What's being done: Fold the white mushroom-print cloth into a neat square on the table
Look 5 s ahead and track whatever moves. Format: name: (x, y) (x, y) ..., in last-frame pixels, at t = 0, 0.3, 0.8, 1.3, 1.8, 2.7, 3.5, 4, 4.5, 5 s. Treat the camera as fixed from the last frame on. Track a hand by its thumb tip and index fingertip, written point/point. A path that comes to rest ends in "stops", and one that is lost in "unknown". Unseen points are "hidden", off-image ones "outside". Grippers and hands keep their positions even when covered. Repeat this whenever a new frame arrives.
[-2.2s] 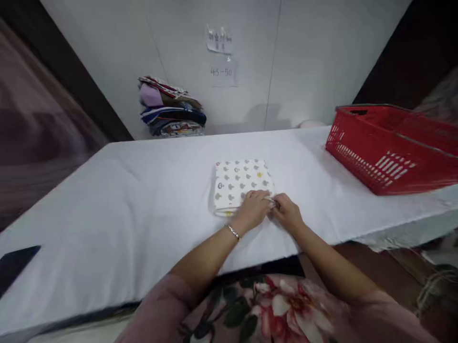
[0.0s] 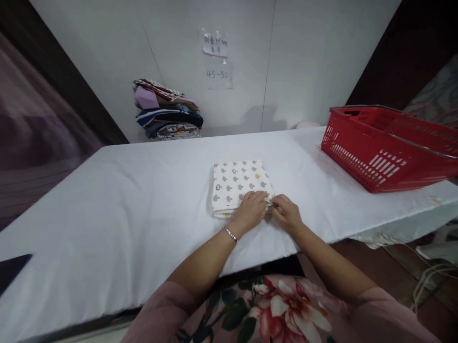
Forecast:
white mushroom-print cloth: (240, 187) (241, 187) (241, 188) (242, 189) (240, 190) (242, 189) (249, 189) (252, 189) (255, 186) (252, 185)
left hand: (264, 207)/(267, 207) (264, 209)/(266, 210) (261, 212)/(266, 207) (238, 214)/(238, 214) (209, 197)/(211, 198) (233, 181)/(227, 173) (229, 188)/(221, 183) (220, 187)/(217, 181) (215, 178)/(219, 172) (214, 177)/(218, 173)
right hand: (274, 208)/(269, 203) (275, 208)/(270, 205) (273, 211)/(268, 206) (276, 215)/(267, 206) (267, 199)/(262, 192) (245, 174)/(250, 166) (262, 176)/(268, 162) (239, 180)/(238, 169) (238, 188)/(235, 182) (233, 204)/(230, 187)

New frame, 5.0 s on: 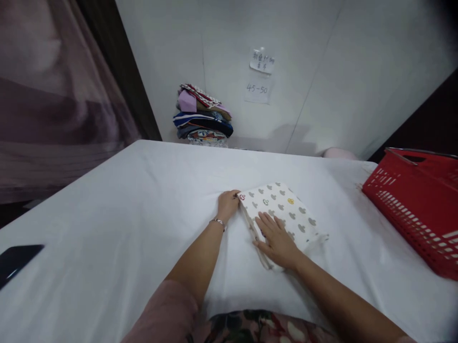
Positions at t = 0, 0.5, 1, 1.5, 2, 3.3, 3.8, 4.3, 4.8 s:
white mushroom-print cloth: (279, 221) (283, 222) (274, 223) (278, 222) (257, 212) (250, 210) (248, 210) stops
left hand: (237, 198)/(242, 194) (266, 203)/(264, 193) (263, 204)/(261, 194) (258, 201)/(248, 189) unknown
right hand: (255, 242)/(254, 218) (255, 242)/(254, 218) (284, 206)/(286, 195) (295, 205)/(297, 197) (283, 224)/(285, 210) (284, 201)/(280, 197) (287, 199)/(282, 197) (285, 198)/(279, 195) (278, 197)/(277, 186)

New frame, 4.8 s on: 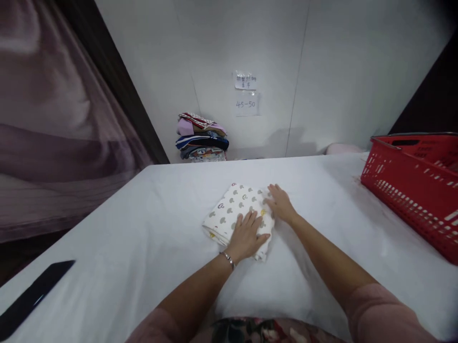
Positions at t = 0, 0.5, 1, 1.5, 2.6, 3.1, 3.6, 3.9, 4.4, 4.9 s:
left hand: (268, 235)/(263, 217) (261, 257)/(260, 239) (217, 242)/(221, 239) (222, 241)/(226, 240) (233, 236)/(231, 243) (231, 235)/(227, 245) (217, 230)/(214, 235) (213, 231)/(210, 234) (213, 230)/(212, 233) (214, 231)/(214, 233)
right hand: (269, 199)/(268, 189) (255, 216)/(253, 206) (232, 240)/(233, 236) (233, 233)/(233, 235) (232, 233)/(226, 233) (235, 243)/(226, 231) (230, 237)/(227, 233) (220, 232)/(221, 230) (218, 230)/(217, 227) (216, 220)/(208, 221)

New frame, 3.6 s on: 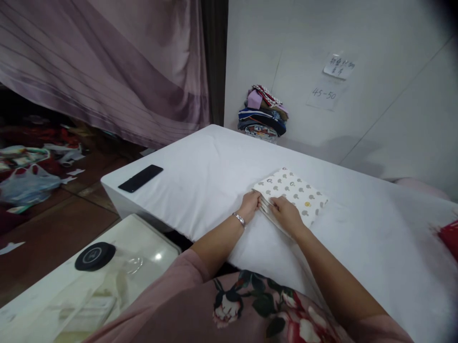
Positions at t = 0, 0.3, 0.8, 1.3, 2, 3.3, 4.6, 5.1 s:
left hand: (262, 195)/(260, 197) (259, 194)/(257, 196) (259, 193)/(259, 196) (259, 195)/(259, 196) (256, 193)/(258, 193) (254, 189)/(254, 195) (277, 211)/(274, 212) (275, 212)/(269, 212)
right hand: (272, 205)/(269, 202) (264, 198)/(263, 197) (263, 195)/(262, 194) (263, 188)/(256, 185) (260, 189)/(253, 187) (285, 170)/(288, 174) (281, 210)/(275, 209) (281, 213)/(274, 208)

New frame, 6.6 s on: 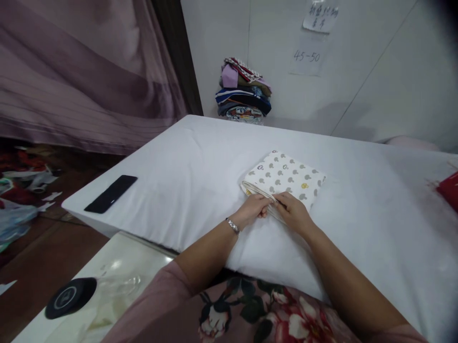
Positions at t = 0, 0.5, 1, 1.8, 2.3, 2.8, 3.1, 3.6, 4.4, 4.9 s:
left hand: (273, 200)/(269, 206) (273, 202)/(267, 206) (268, 198)/(264, 203) (251, 183)/(248, 189) (251, 185)/(251, 191) (258, 189)/(254, 194) (258, 189)/(253, 194) (255, 187)/(252, 193) (247, 182)/(246, 188) (270, 186)/(273, 181)
right hand: (276, 203)/(268, 198) (277, 201)/(270, 198) (276, 203)/(269, 199) (275, 204)/(268, 199) (276, 204)/(268, 196) (276, 204)/(267, 197) (275, 204)/(266, 197) (274, 205)/(265, 199) (273, 207)/(264, 199) (267, 205)/(263, 200)

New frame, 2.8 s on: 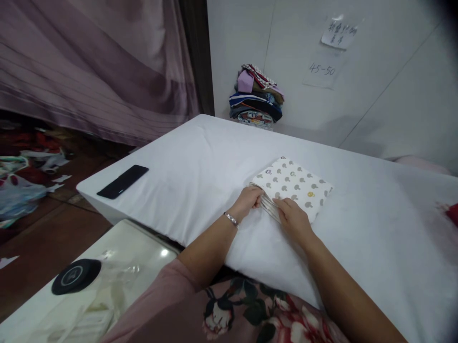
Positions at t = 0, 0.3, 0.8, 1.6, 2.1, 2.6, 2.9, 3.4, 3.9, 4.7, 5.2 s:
left hand: (265, 192)/(261, 196) (264, 191)/(260, 196) (262, 190)/(259, 195) (254, 183)/(253, 189) (278, 190)/(280, 186) (277, 193)/(277, 184) (288, 204)/(289, 192) (287, 205)/(288, 193) (288, 208)/(288, 194) (279, 198)/(284, 189) (263, 187)/(267, 175)
right hand: (281, 208)/(273, 200) (281, 209)/(272, 200) (279, 210)/(270, 202) (278, 211)/(269, 203) (272, 209)/(269, 203) (272, 231)/(267, 220) (284, 231)/(274, 224) (329, 191)/(329, 182) (328, 189)/(321, 181) (283, 201)/(284, 191) (284, 202)/(285, 192)

